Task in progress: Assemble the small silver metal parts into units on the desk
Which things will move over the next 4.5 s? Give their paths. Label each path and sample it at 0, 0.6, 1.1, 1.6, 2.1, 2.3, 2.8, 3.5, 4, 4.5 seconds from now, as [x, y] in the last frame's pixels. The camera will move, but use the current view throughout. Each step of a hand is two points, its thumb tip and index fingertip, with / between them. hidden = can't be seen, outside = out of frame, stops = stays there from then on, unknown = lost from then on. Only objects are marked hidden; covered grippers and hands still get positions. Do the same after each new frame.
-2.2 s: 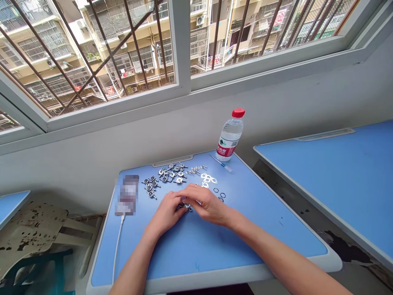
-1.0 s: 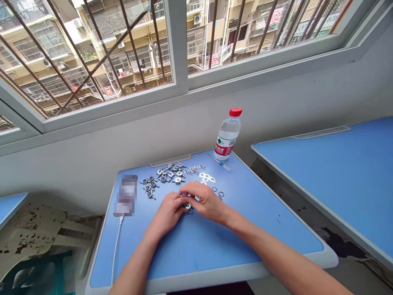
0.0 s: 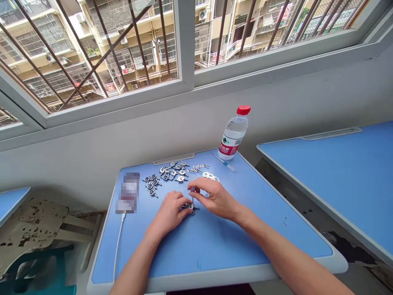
silver metal unit with prongs: [190, 207] [190, 207] [192, 208] [191, 208] [190, 206] [188, 201] [178, 192] [179, 192] [182, 195] [183, 197]
small screwdriver: [193, 196] [192, 197] [194, 196] [193, 196] [192, 195] [189, 192] [186, 185] [188, 184] [192, 185] [193, 195]
left hand: [192, 210]/[193, 207] [193, 210]/[193, 208] [193, 209]/[194, 207] [192, 209]/[193, 208] [192, 209]/[192, 208] [188, 205]/[189, 202] [176, 194]/[181, 186] [176, 194]/[179, 190] [182, 199]/[179, 200] [184, 202]/[184, 195]
right hand: [192, 191]/[189, 194] [192, 192]/[184, 194] [194, 191]/[191, 198] [194, 192]/[190, 197] [192, 191]/[190, 198] [190, 190]/[186, 194] [190, 184]/[184, 185] [190, 183]/[185, 183] [194, 178]/[190, 175] [192, 201]/[190, 198]

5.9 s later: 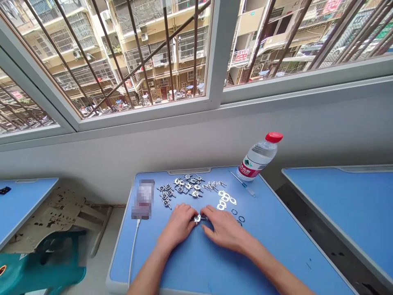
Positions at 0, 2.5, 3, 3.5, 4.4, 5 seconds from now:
silver metal unit with prongs: [197, 219] hidden hidden [190, 206] [187, 197] [188, 197]
left hand: [193, 219]/[198, 220] [199, 221]/[198, 225] [192, 214]/[194, 218] [185, 210]/[187, 214] [174, 195]/[180, 187] [175, 195]/[179, 194]

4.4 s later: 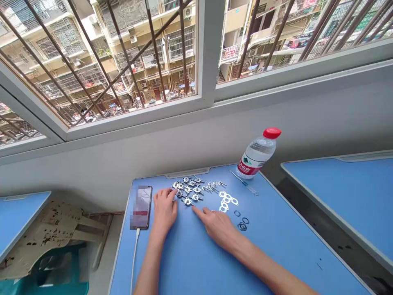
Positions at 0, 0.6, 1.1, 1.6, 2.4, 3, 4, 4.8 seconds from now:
silver metal unit with prongs: [187, 202] [188, 202] [196, 196] stops
pronged metal body with black center: hidden hidden [192, 220] [200, 226] stops
small silver lever piece: hidden hidden hidden [224, 183] [224, 183] [220, 186] [205, 227] [204, 228]
left hand: [173, 201]/[179, 192] [174, 201]/[178, 199] [188, 223]/[193, 222] [203, 230]/[203, 224] [206, 222]/[205, 215] [200, 228]/[202, 215] [198, 229]/[201, 224] [201, 228]/[203, 225]
right hand: [210, 219]/[194, 211] [207, 217]/[194, 212] [210, 212]/[197, 205] [233, 190]/[224, 188] [231, 191]/[227, 192] [223, 192]/[220, 194] [214, 226]/[212, 231] [213, 226]/[214, 234]

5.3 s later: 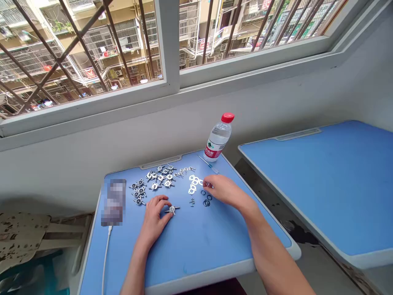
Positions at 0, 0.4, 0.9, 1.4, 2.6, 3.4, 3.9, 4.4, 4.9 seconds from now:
right hand: [208, 186]/[206, 191] [206, 191]/[204, 191] [206, 192]/[205, 193] [205, 180]/[204, 182] [186, 202]/[184, 207] [177, 207]/[174, 210] [179, 208]/[176, 211] [187, 189]/[184, 192] [207, 178]/[203, 180]

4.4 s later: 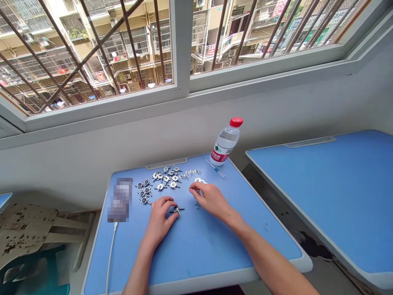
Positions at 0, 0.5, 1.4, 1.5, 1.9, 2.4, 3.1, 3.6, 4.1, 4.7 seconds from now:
black rubber O-ring: hidden hidden [200, 186] [192, 188] [176, 208] [177, 207] [175, 208] hidden hidden hidden
left hand: [175, 212]/[178, 208] [172, 212]/[179, 205] [167, 209]/[175, 204] [167, 206]/[174, 203] [175, 206]/[176, 213] [174, 207]/[175, 214] [173, 206]/[175, 213] [169, 203]/[172, 205] [172, 209]/[180, 207] [171, 214]/[179, 204]
right hand: [192, 190]/[190, 193] [213, 181]/[210, 183] [200, 182]/[201, 187] [193, 188]/[195, 194] [179, 208]/[179, 213] [180, 203]/[180, 208] [176, 206]/[176, 209] [180, 208]/[180, 213] [185, 211]/[183, 217] [185, 204]/[183, 207]

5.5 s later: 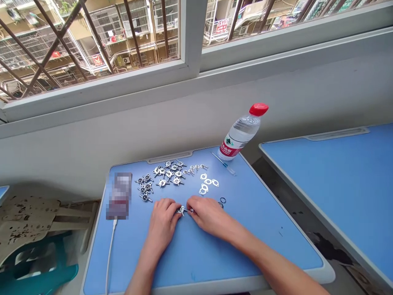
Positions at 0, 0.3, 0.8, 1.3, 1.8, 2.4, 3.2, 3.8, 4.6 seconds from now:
left hand: [178, 211]/[182, 208] [178, 212]/[183, 209] [178, 212]/[183, 210] [179, 214]/[184, 212] [179, 215]/[184, 213] [179, 217]/[184, 213] stops
right hand: [193, 210]/[189, 213] [194, 211]/[191, 214] [208, 188]/[206, 190] [212, 195]/[208, 199] [211, 197]/[208, 203] [197, 199]/[196, 204] [191, 205]/[191, 210] [195, 208]/[190, 214] [194, 205]/[193, 213]

